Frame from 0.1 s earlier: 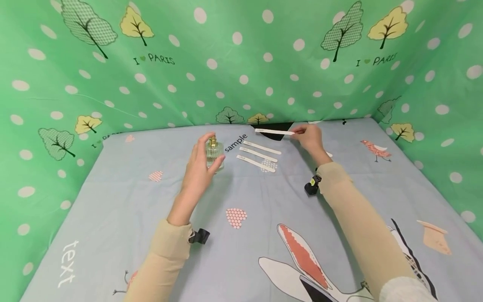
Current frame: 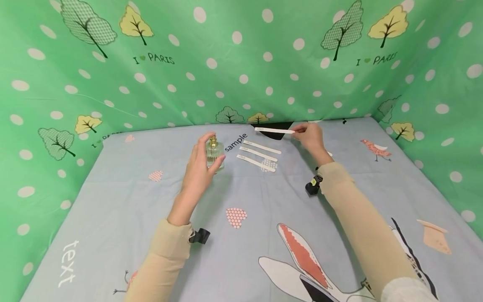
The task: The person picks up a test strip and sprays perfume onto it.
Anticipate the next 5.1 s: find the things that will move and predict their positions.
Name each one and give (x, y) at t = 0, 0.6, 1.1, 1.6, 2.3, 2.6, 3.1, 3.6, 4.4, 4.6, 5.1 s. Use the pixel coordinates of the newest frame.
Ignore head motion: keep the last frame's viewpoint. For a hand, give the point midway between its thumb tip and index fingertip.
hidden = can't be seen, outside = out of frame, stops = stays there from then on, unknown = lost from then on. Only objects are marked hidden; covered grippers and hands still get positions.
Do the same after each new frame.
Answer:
white paper test strip: (275, 131) (271, 129) (267, 129) (264, 129) (259, 131) (257, 132) (253, 135) (251, 137) (251, 138) (252, 138) (259, 137)
left hand: (215, 144) (215, 145) (217, 145) (219, 145) (222, 144) (223, 144) (224, 144) (226, 144) (223, 144) (222, 144) (219, 142)
right hand: (290, 132) (289, 129) (286, 127) (285, 127) (281, 128) (278, 129) (274, 131) (273, 133) (273, 135) (273, 136) (278, 135)

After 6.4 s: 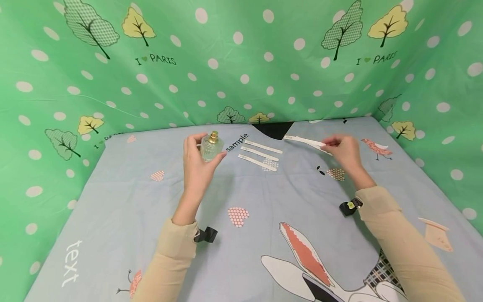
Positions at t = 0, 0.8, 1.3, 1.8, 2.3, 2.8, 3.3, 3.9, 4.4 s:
white paper test strip: (306, 141) (306, 148) (318, 154) stops
left hand: (212, 144) (218, 139) (222, 140) stops
right hand: (321, 145) (324, 153) (314, 148) (301, 145) (291, 144) (284, 145) (278, 146) (276, 150) (276, 152)

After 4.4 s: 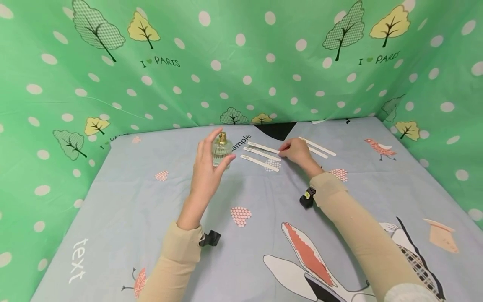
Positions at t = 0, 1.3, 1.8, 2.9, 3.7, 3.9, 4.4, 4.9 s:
white paper test strip: (265, 148) (266, 132) (264, 133) (264, 137) (261, 138) (260, 138) (256, 138) (253, 139)
right hand: (278, 152) (280, 140) (279, 139) (280, 142) (279, 142) (278, 142) (274, 140) (272, 141)

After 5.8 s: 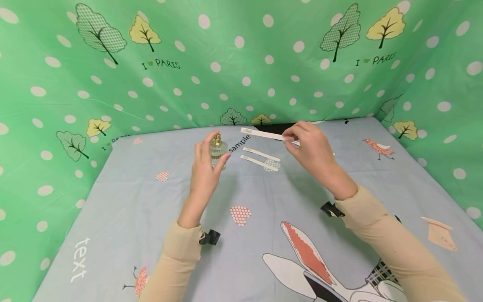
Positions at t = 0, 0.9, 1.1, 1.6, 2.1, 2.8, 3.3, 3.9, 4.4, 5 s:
white paper test strip: (266, 134) (280, 134) (283, 134) (290, 136) (297, 140) (304, 146) (305, 151) (316, 161) stops
right hand: (283, 138) (298, 138) (301, 138) (307, 140) (312, 143) (318, 149) (320, 156) (318, 157) (299, 152) (281, 156)

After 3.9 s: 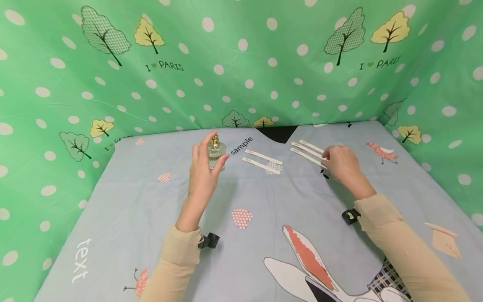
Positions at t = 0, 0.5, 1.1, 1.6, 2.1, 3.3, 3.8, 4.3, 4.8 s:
white paper test strip: (264, 157) (264, 157) (264, 157) (263, 158) (262, 157) (263, 138) (257, 135) (251, 138) (248, 141)
right hand: (321, 160) (302, 155) (283, 159) (278, 163) (278, 164) (282, 143) (279, 139) (276, 141) (272, 144)

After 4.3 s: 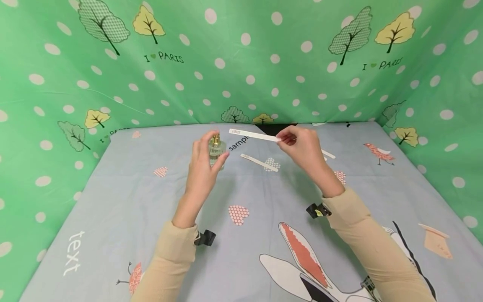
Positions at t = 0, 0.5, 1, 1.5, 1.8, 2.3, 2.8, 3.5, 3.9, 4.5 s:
white paper test strip: (254, 135) (250, 138) (251, 139) (263, 136) (270, 138) (282, 142) (292, 148) (301, 158) (301, 159) (303, 162)
right hand: (276, 139) (273, 142) (273, 143) (284, 142) (291, 144) (302, 149) (311, 156) (319, 166) (319, 169) (321, 169)

